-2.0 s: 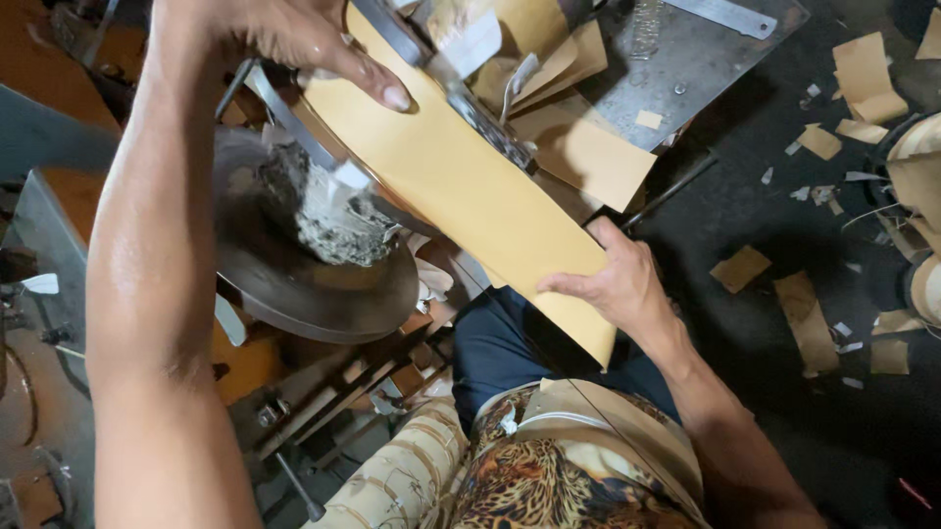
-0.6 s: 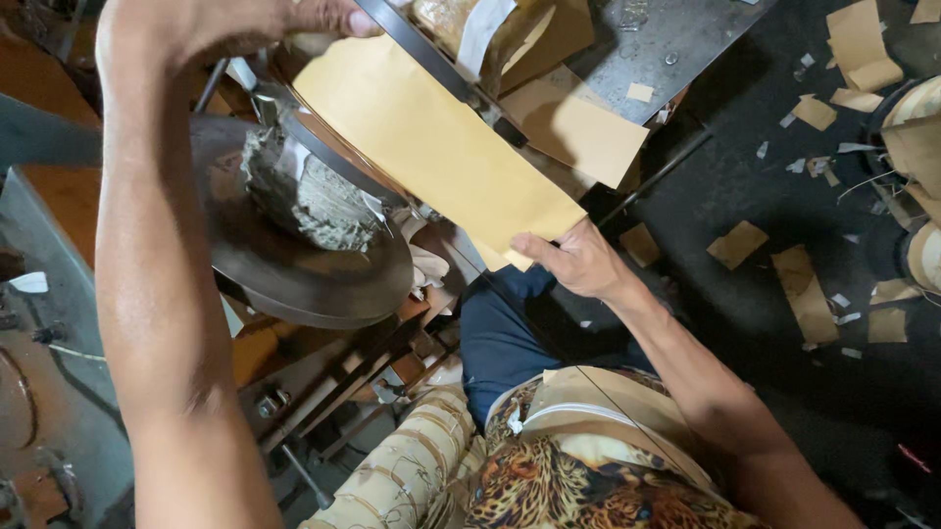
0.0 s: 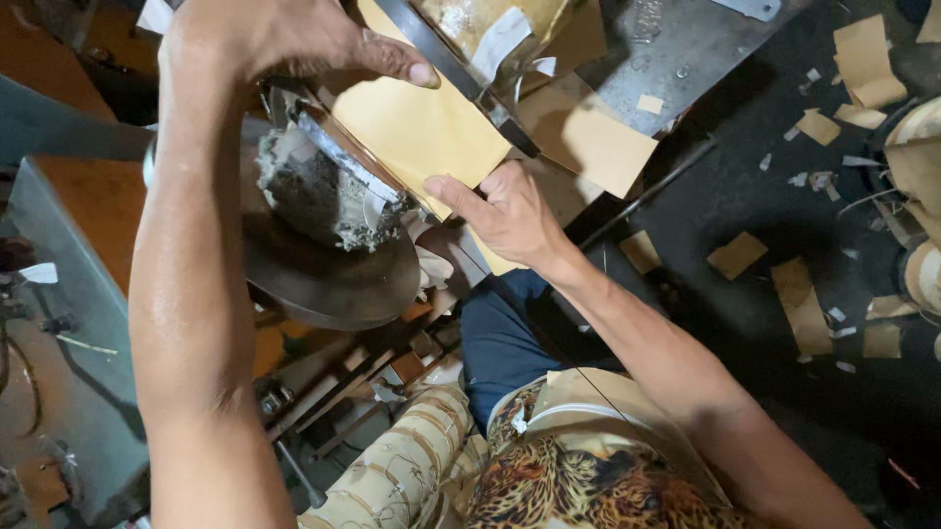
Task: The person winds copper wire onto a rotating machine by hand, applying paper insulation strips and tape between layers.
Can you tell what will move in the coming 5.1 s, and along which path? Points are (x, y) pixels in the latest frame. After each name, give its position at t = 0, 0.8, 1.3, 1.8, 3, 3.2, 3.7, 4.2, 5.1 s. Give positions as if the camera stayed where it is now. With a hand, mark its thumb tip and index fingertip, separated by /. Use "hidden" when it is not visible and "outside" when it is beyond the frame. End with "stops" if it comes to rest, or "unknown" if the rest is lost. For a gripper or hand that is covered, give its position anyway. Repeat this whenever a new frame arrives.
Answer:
tan paper insulation strip: (419, 125) (381, 110) hidden hidden (355, 98) (347, 95) (324, 119) hidden hidden
winding spindle with metal handwheel and coil former: (331, 176) (279, 163) hidden hidden (294, 175) (266, 175) (237, 173) stops
thin copper wire: (617, 408) (517, 309) (479, 257) (483, 255) (440, 217) (446, 228) (486, 259) hidden hidden
left hand: (419, 80)/(363, 36) (401, 74)/(375, 56) unknown
right hand: (434, 186)/(427, 167) (549, 361)/(533, 341) (512, 307)/(498, 290) (523, 305)/(510, 290) (463, 247)/(449, 233) (479, 264)/(464, 250) (542, 310)/(526, 301) (642, 328)/(628, 321) (594, 342)/(570, 329)

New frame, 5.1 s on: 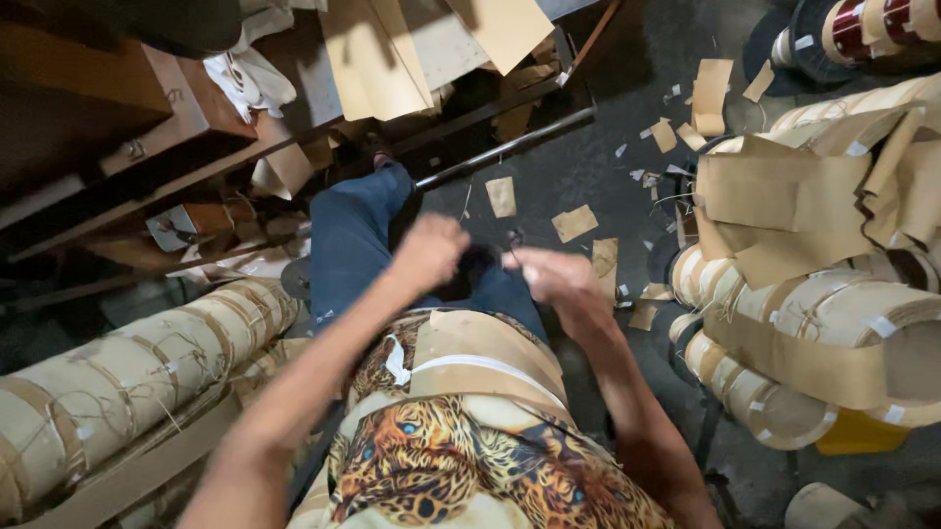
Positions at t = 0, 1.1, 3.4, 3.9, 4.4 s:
winding spindle with metal handwheel and coil former: (147, 22) outside hidden hidden outside
thin copper wire: hidden (474, 206) (468, 171) (456, 163) (457, 164)
left hand: (448, 258)/(452, 248) (308, 242)/(299, 203) unknown
right hand: (529, 274)/(506, 257) (515, 281)/(504, 270) (514, 250)/(498, 239) stops

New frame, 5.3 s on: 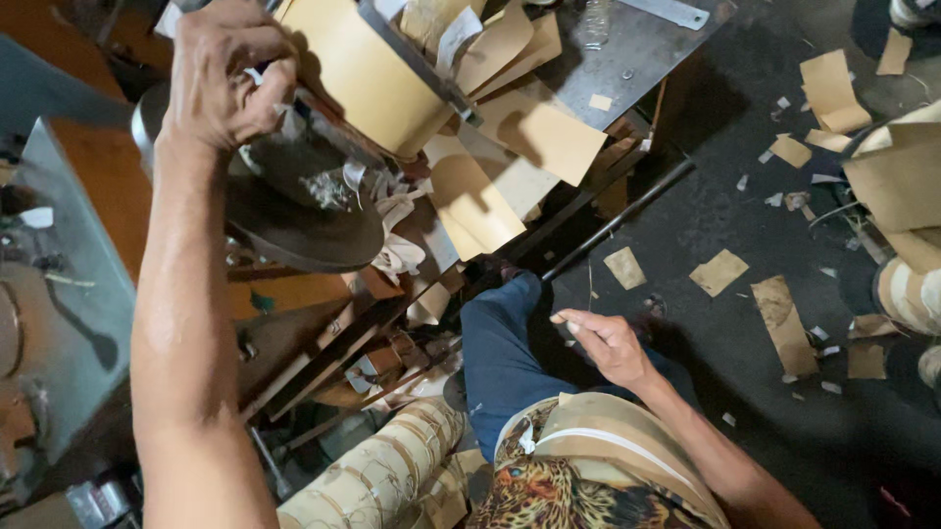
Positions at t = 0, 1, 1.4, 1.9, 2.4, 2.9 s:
thin copper wire: (500, 257) (502, 266) (502, 259) (558, 325) (487, 279) (490, 265)
small folded paper wire pad: (559, 317) (563, 324) (576, 321) (642, 401) (577, 381) (558, 349)
left hand: (279, 67)/(284, 62) (267, 67)/(284, 62) (279, 81)/(287, 77) (273, 74)/(284, 68) (260, 62)/(268, 53) (274, 51)/(276, 44)
right hand: (574, 328)/(560, 318) (579, 333)/(564, 324) (586, 327)/(577, 315) (660, 415)/(650, 398) (595, 395)/(579, 380) (573, 356)/(554, 352)

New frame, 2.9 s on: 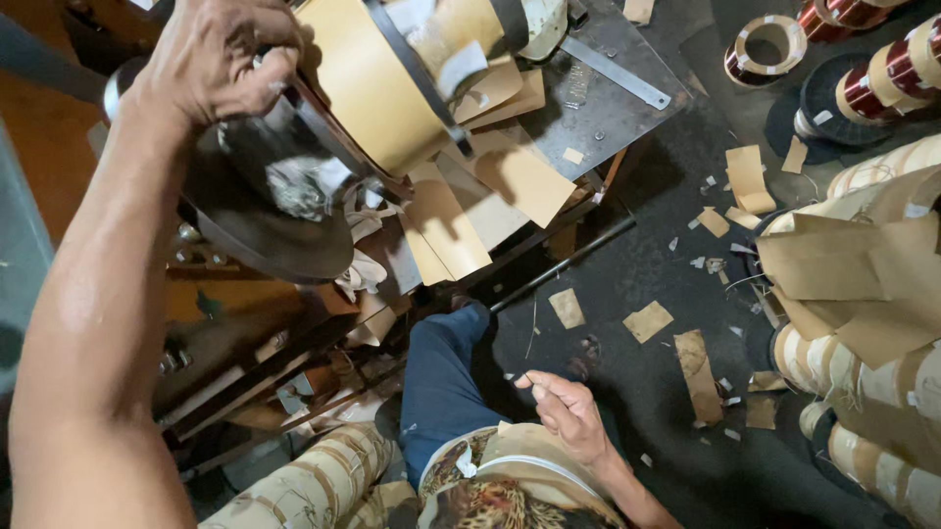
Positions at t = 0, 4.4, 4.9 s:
tan paper insulation strip: (368, 91) hidden (392, 71)
winding spindle with metal handwheel and coil former: (301, 165) hidden (285, 116)
thin copper wire: (463, 294) (466, 231) (467, 241)
small folded paper wire pad: (523, 382) (561, 412) (550, 407)
right hand: (538, 390)/(519, 385) (542, 341)/(532, 360) (540, 340)/(518, 347)

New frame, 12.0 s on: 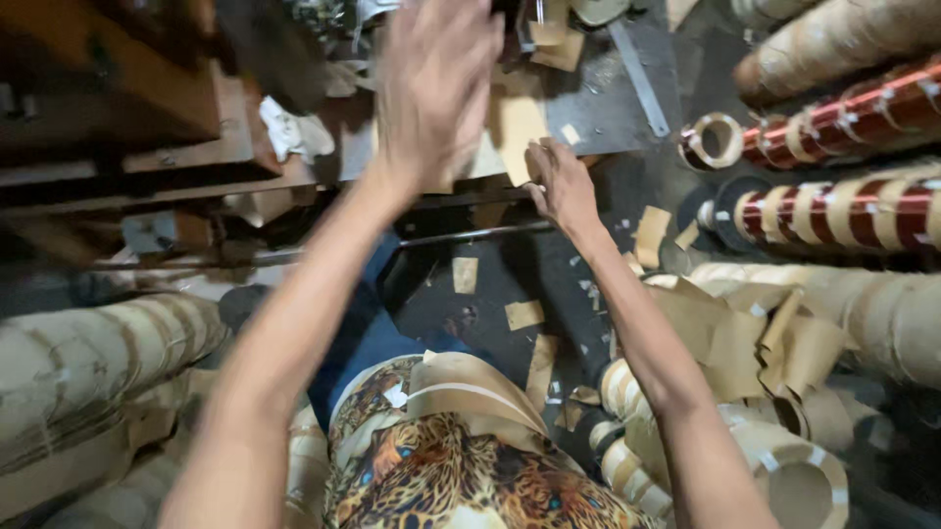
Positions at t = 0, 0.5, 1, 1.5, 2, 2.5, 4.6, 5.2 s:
tan paper insulation strip: (473, 147) (473, 147) (387, 205) (449, 251) (552, 241) (495, 253) (494, 154) (492, 118)
winding spindle with metal handwheel and coil former: (316, 29) (316, 29) (316, 29) (316, 29) (316, 29) (316, 29) outside outside
thin copper wire: (538, 110) (542, 233) (542, 233) (542, 233) (542, 233) (542, 233) (545, 172) (589, 186)
left hand: (479, 107)/(486, 77) (364, 319)/(367, 309) (411, 280)/(411, 263) (426, 286)/(419, 256) (419, 218)/(428, 233) (449, 194)/(440, 160) outside outside
right hand: (533, 190)/(534, 147) (465, 218)/(459, 175) (445, 197)/(442, 161) (475, 232)/(487, 219) (519, 203)/(510, 186) (517, 291)/(514, 273) (531, 235)/(532, 207) (586, 226)/(562, 196)

